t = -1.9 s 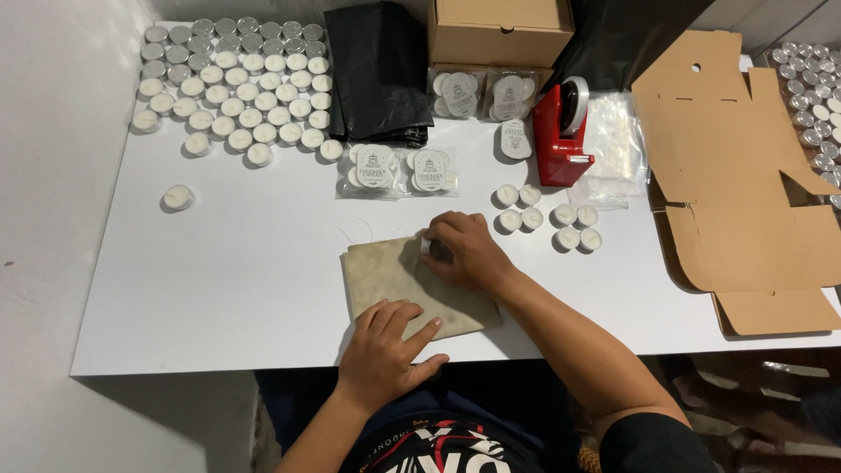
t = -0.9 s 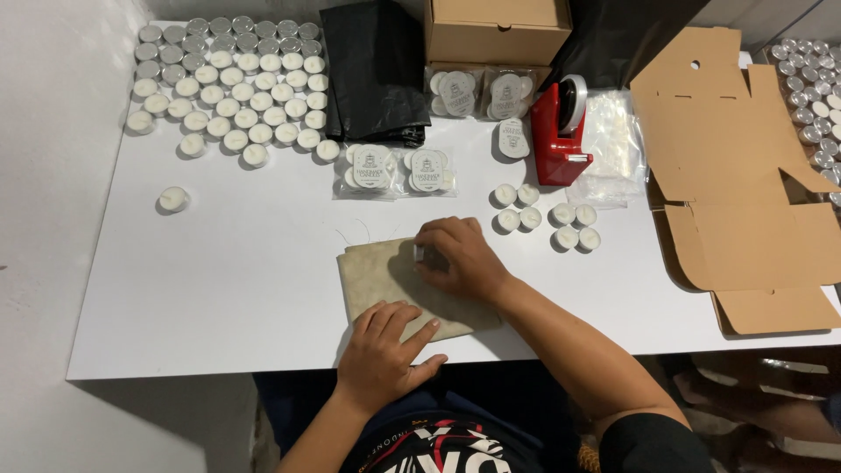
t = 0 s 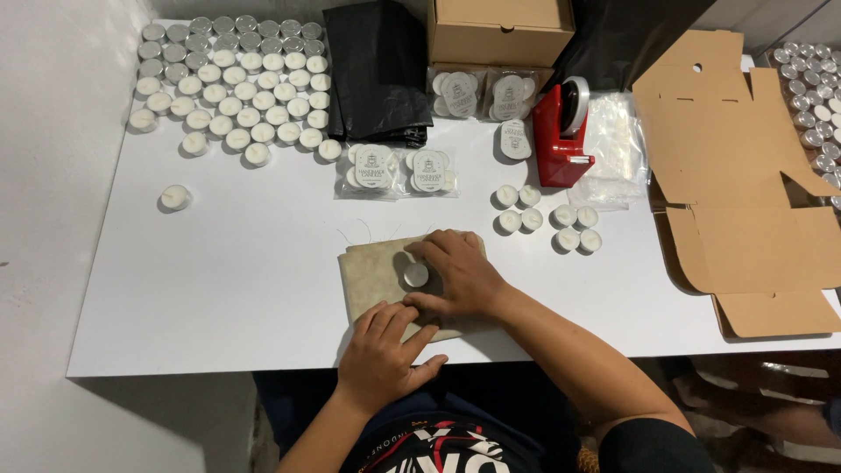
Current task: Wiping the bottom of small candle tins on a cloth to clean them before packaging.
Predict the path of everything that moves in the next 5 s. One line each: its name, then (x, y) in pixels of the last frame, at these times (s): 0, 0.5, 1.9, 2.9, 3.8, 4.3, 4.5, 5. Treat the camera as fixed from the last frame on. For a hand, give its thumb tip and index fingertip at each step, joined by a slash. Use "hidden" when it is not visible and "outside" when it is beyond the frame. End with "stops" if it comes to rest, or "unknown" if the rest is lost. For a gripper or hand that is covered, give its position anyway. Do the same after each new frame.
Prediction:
tealight candle in silver tin: (415, 275) (415, 276) (412, 273) (620, 251) (619, 236) stops
tealight candle in silver tin: (175, 198) (175, 198) (175, 198) (175, 198) (175, 198) (173, 198) (172, 197) (399, 289)
left hand: (445, 352)/(432, 327) (444, 354)/(433, 327) (445, 353)/(434, 325) (444, 353)/(432, 326) (443, 362)/(433, 327) (204, 204)/(177, 178) (190, 212)/(188, 199) (405, 303)/(414, 259)
right hand: (409, 298)/(409, 252) (420, 293)/(401, 269) (406, 292)/(419, 263) (612, 262)/(630, 243) (543, 277)/(557, 244) (428, 343)/(431, 287) (428, 344)/(432, 289) (434, 351)/(436, 285)

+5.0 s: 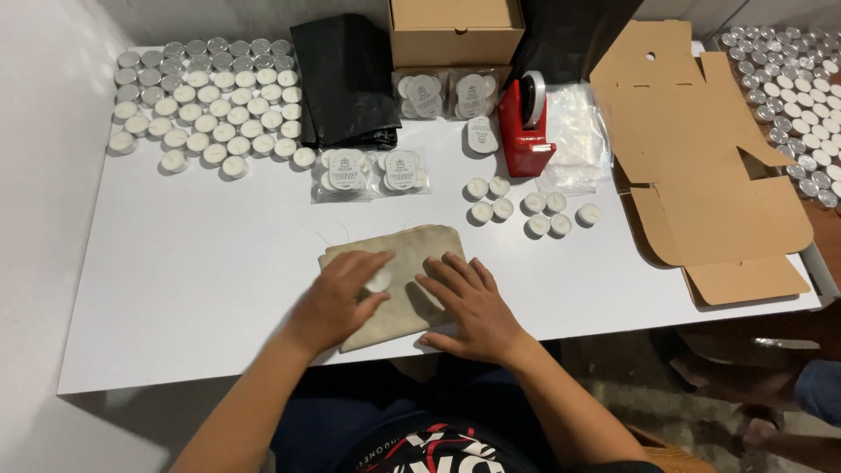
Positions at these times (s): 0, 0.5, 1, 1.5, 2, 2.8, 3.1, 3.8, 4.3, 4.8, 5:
tealight candle in silver tin: (377, 280) (393, 281) (393, 281) (390, 284) (387, 284) (391, 282) stops
left hand: (388, 297)/(393, 254) (397, 317)/(371, 238) (406, 321)/(367, 236) (404, 321)/(366, 236) (404, 324)/(364, 234) (404, 323)/(361, 234) (405, 321)/(364, 234) stops
right hand: (420, 341)/(418, 278) (397, 294)/(381, 276) (392, 296)/(381, 271) (391, 300)/(384, 274) (393, 297)/(384, 277) (391, 301)/(381, 271) (388, 302)/(390, 269) (394, 298)/(386, 275) (400, 295)/(380, 273) (393, 296)/(394, 266) (384, 309)/(399, 265)

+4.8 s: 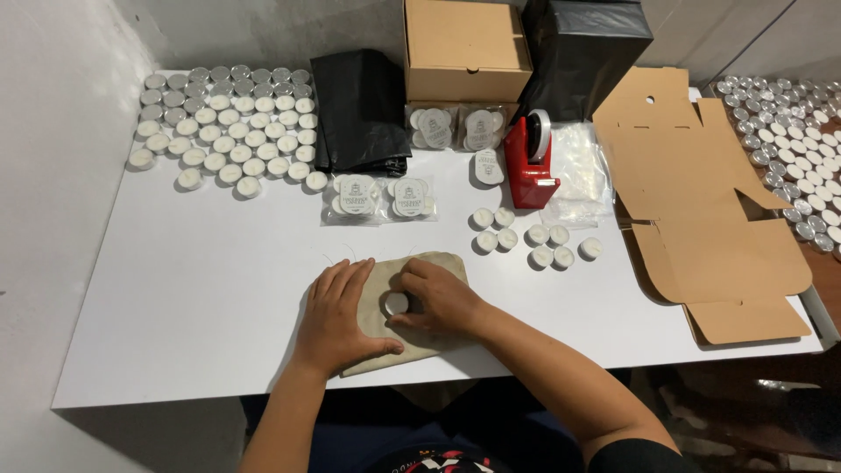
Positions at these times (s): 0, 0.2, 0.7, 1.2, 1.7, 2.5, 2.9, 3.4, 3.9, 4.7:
right hand: (394, 320)/(396, 290) (384, 333)/(401, 289) (391, 327)/(386, 283) (397, 321)/(383, 294) (392, 318)/(390, 292) (388, 316)/(382, 293) (388, 325)/(380, 282) (391, 324)/(379, 292) (396, 313)/(391, 284) (391, 327)/(393, 305)

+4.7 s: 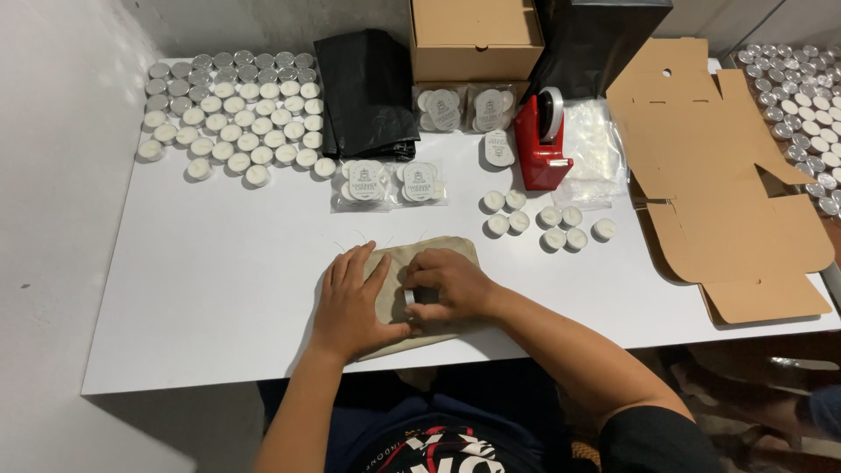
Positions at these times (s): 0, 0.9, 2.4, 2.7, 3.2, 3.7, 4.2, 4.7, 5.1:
tealight candle in silver tin: (410, 298) (407, 277) (408, 290) (408, 281) (409, 278) (410, 279) (408, 270) (410, 284) (409, 259)
right hand: (403, 311)/(405, 289) (406, 287)/(404, 266) (405, 302)/(405, 281) (405, 296)/(404, 271) (406, 294)/(404, 269) (408, 279)/(405, 270) (408, 279)/(405, 264) (406, 296)/(406, 275) (411, 284)/(408, 262)

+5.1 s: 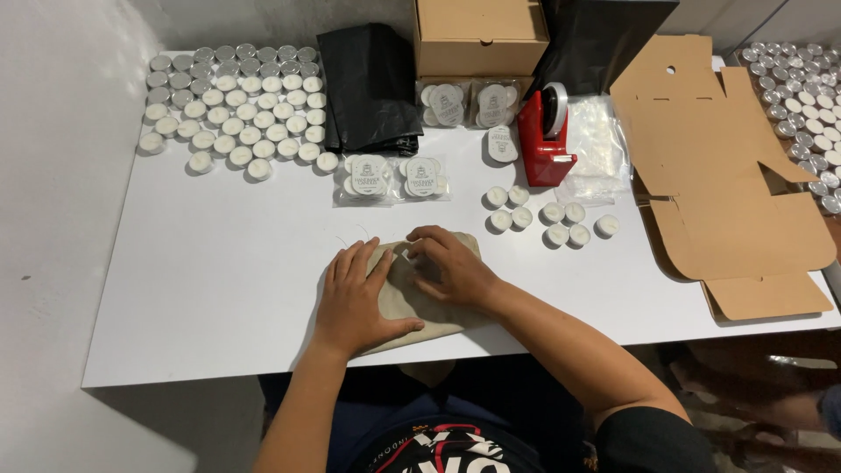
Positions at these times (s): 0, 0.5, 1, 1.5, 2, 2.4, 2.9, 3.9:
tealight candle in silver tin: (411, 254) (408, 274) (408, 274) (405, 278) stops
right hand: (413, 279)/(410, 256) (412, 285)/(399, 261) (401, 291)/(399, 250) (402, 292)/(399, 268) (400, 288)/(395, 268) (395, 302)/(396, 265) (401, 299)/(395, 271) (399, 296)/(395, 265)

